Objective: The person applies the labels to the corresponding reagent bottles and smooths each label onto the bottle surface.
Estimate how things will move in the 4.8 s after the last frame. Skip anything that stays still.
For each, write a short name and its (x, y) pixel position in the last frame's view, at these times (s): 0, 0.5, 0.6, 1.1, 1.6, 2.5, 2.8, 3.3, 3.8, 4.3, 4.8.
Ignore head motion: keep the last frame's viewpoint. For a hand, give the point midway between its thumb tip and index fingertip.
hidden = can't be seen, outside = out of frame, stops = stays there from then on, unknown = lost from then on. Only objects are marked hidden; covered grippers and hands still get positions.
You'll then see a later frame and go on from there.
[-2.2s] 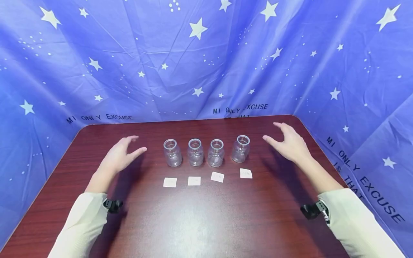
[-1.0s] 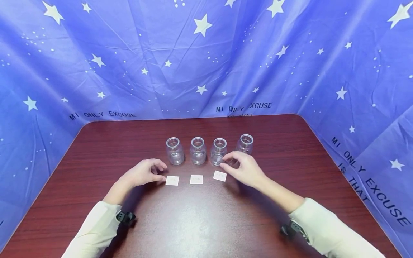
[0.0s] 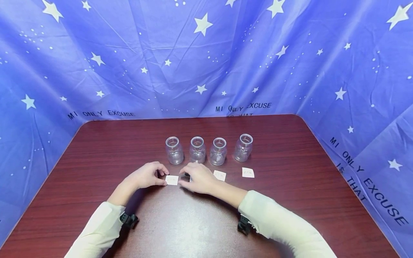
small white sticker label: (172, 180) (172, 180) (172, 180) (172, 180) (177, 175) (184, 174) (184, 174) (185, 170) (188, 173) stops
left hand: (169, 181) (168, 182) (168, 182) (169, 182) (171, 178) (179, 178) (179, 178) (180, 176) (189, 177) stops
right hand: (182, 179) (177, 183) (177, 182) (178, 183) (184, 178) (191, 177) stops

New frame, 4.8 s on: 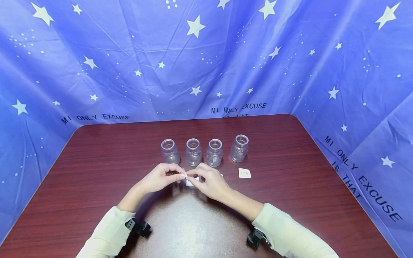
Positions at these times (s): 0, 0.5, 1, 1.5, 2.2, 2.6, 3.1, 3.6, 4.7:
small white sticker label: (187, 176) (187, 175) (186, 174) (186, 173) (188, 170) (193, 167) (197, 166) (197, 166) (194, 169)
white label backing paper: hidden hidden hidden hidden (184, 171) (184, 170) (175, 171) (170, 177) (172, 181)
left hand: (187, 178) (187, 178) (187, 177) (188, 177) (185, 175) (180, 175) (170, 178) (164, 183) (180, 174)
right hand: (189, 178) (188, 178) (189, 178) (189, 177) (197, 173) (202, 169) (207, 167) (207, 167) (204, 170)

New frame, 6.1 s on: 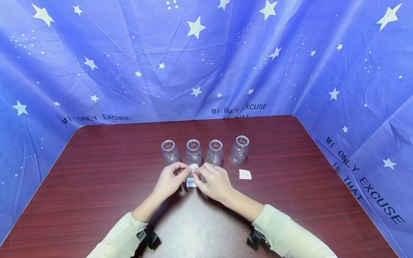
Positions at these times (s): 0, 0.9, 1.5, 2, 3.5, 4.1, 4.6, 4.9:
small white sticker label: (194, 168) (192, 169) (184, 168) (173, 165) (169, 162) stops
left hand: (191, 171) (187, 172) (180, 171) (170, 168) (167, 165) (164, 157) (168, 155) (168, 156)
right hand: (198, 175) (201, 170) (193, 169) (183, 166) (178, 162) stops

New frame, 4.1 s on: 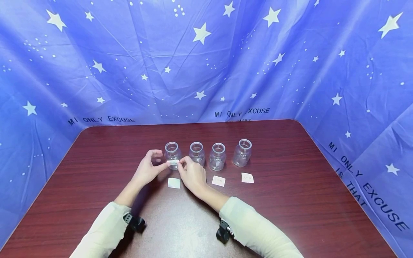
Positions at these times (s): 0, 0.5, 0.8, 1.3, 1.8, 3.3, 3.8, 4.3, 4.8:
left hand: (167, 159) (171, 157) (171, 157) (171, 159) (171, 159) (168, 159) (168, 158) (166, 165) (173, 173)
right hand: (181, 164) (181, 164) (182, 163) (179, 160) (181, 159) (181, 159) (182, 163) (188, 173) (199, 181)

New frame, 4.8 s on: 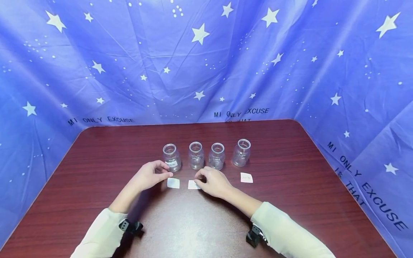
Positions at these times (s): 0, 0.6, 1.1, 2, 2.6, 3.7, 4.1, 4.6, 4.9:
small white sticker label: (194, 185) (195, 185) (195, 185) (198, 179) (198, 178) stops
left hand: (172, 173) (191, 183) (192, 186) (193, 183) (194, 184) (196, 182) (198, 181) stops
right hand: (198, 181) (203, 186) (201, 186) (206, 182) (206, 181) (201, 181) stops

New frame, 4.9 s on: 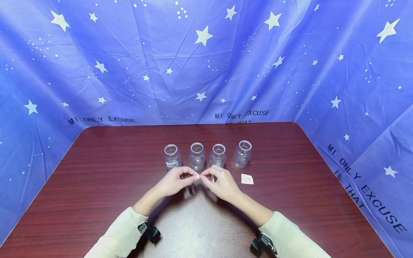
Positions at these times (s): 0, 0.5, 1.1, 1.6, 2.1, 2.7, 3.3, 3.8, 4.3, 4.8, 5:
small white sticker label: (199, 176) (201, 175) (207, 169) (212, 168) (211, 170) (209, 171) (207, 172) (202, 173) stops
white label backing paper: hidden (198, 176) (200, 175) (202, 180) (200, 185) stops
left hand: (200, 180) (198, 181) (195, 182) (197, 187) (195, 191) (194, 191) (195, 182) (201, 177) (200, 172) stops
right hand: (203, 179) (209, 174) (216, 170) (221, 168) (220, 169) (219, 170) (215, 172) (211, 174) (206, 178) stops

